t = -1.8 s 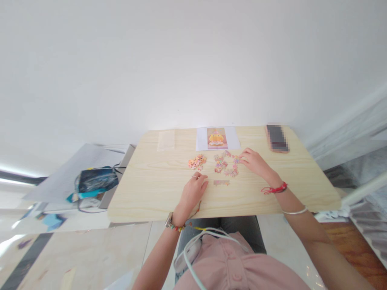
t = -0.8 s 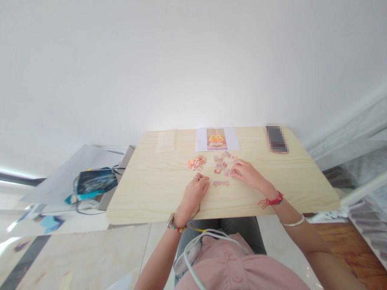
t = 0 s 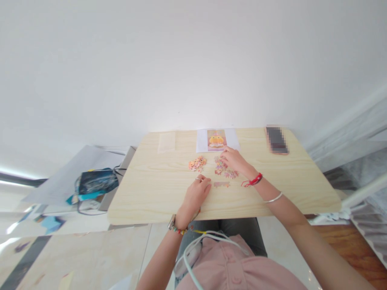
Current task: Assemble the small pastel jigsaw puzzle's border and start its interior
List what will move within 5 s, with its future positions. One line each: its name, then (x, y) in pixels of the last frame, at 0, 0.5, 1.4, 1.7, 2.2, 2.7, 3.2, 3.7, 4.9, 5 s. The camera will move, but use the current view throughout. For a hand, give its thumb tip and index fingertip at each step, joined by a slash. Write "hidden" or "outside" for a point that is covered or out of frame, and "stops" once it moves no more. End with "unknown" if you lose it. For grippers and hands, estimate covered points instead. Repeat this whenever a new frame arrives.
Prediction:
small pastel jigsaw piece: hidden (231, 172) (235, 184) (236, 184) (236, 181) (234, 183) stops
left hand: (209, 185)/(212, 182) (210, 183)/(212, 179) (216, 186)/(218, 184) stops
right hand: (222, 158)/(222, 162) (230, 173)/(233, 175) (237, 186)/(233, 183) (236, 185)/(237, 187) (238, 182)/(236, 182) (238, 187)/(233, 188) (237, 187)/(235, 186) (234, 184)/(234, 184) (243, 166)/(240, 162) (243, 165)/(241, 164)

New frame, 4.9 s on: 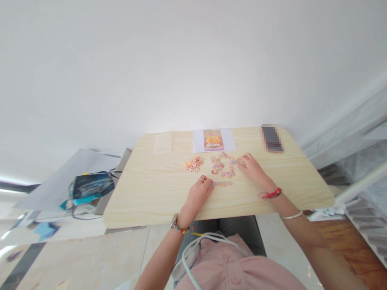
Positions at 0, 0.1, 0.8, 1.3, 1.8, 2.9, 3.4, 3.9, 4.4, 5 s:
small lilac jigsaw piece: (239, 162) (240, 162) (240, 179) (238, 181) (239, 166) hidden hidden (240, 167) stops
small pastel green jigsaw piece: hidden hidden hidden hidden hidden (219, 161) (237, 168) (237, 183) stops
right hand: (240, 165)/(237, 161) (239, 164)/(238, 163) (241, 181)/(241, 182) (241, 184)/(240, 185) (243, 168)/(242, 168) (219, 165)/(220, 164) (238, 170)/(239, 172) (239, 184)/(239, 183) (238, 184)/(237, 184) (237, 184)/(235, 185)

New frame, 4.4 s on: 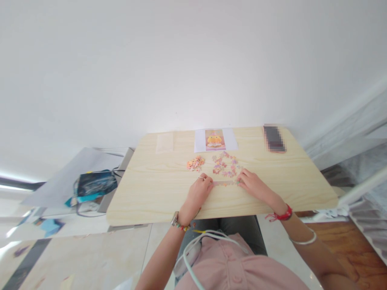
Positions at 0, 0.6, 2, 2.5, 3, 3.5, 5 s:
small lilac jigsaw piece: (241, 167) (241, 167) (243, 168) (238, 184) stops
left hand: (211, 185)/(212, 185) (212, 185)/(212, 184) (208, 185)/(208, 183) (219, 193)/(221, 188) (231, 197)/(234, 189) (231, 196)/(233, 190) (205, 189)/(207, 186)
right hand: (239, 184)/(239, 184) (238, 184)/(237, 185) (244, 172)/(243, 172) (240, 187)/(238, 187) (239, 188)/(237, 187) (238, 187)/(237, 190) (236, 164)/(235, 162)

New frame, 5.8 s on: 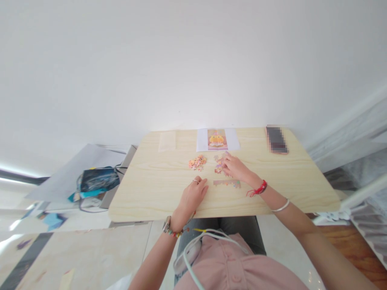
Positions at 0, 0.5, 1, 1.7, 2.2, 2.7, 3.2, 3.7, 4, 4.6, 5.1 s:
left hand: (205, 187)/(207, 182) (204, 186)/(206, 180) (204, 186)/(205, 181) (204, 185)/(205, 179) (201, 185)/(203, 179) (201, 185)/(203, 182) (202, 185)/(203, 180) (205, 184)/(206, 178) (207, 182)/(208, 175) (207, 182)/(208, 176) (212, 179)/(213, 173)
right hand: (224, 168)/(225, 169) (225, 159)/(222, 158) (218, 154)/(215, 157) (212, 171)/(212, 170) (219, 161)/(218, 162) (233, 156)/(231, 159) (239, 172)/(235, 172) (234, 166)/(231, 167) (225, 156)/(224, 157) (231, 161)/(230, 159) (242, 161)/(239, 160)

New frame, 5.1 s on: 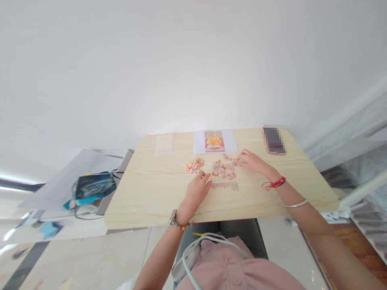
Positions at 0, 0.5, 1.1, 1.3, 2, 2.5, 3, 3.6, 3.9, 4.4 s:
small pale pink jigsaw piece: (236, 160) (236, 157) (242, 161) (236, 172) (223, 181) (224, 179) (218, 190) (215, 188) stops
left hand: (210, 181)/(211, 176) (230, 170)/(232, 166) (230, 169)/(232, 164) (228, 178)/(229, 170) (221, 182)/(222, 185) (223, 181)/(222, 185) (215, 194)/(213, 198) (211, 193)/(212, 188) (211, 191)/(213, 190) (212, 191)/(214, 187)
right hand: (240, 163)/(237, 162) (235, 164)/(236, 165) (243, 163)/(243, 164) (235, 174)/(235, 173) (225, 182)/(226, 185) (225, 179)/(226, 181) (222, 196)/(219, 194) (218, 190)/(218, 190) stops

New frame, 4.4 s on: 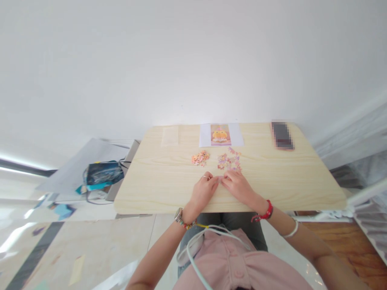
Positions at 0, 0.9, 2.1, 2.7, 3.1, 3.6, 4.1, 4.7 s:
small pink jigsaw piece: hidden hidden (228, 169) (224, 176) (224, 176) (220, 177) (219, 183) (218, 184)
right hand: (223, 181)/(223, 184) (229, 172)/(229, 175) (229, 173)/(229, 172) (228, 176)/(225, 177) (228, 178)/(227, 179) (228, 181)/(223, 178) (223, 186)/(222, 186) (223, 187)/(221, 187)

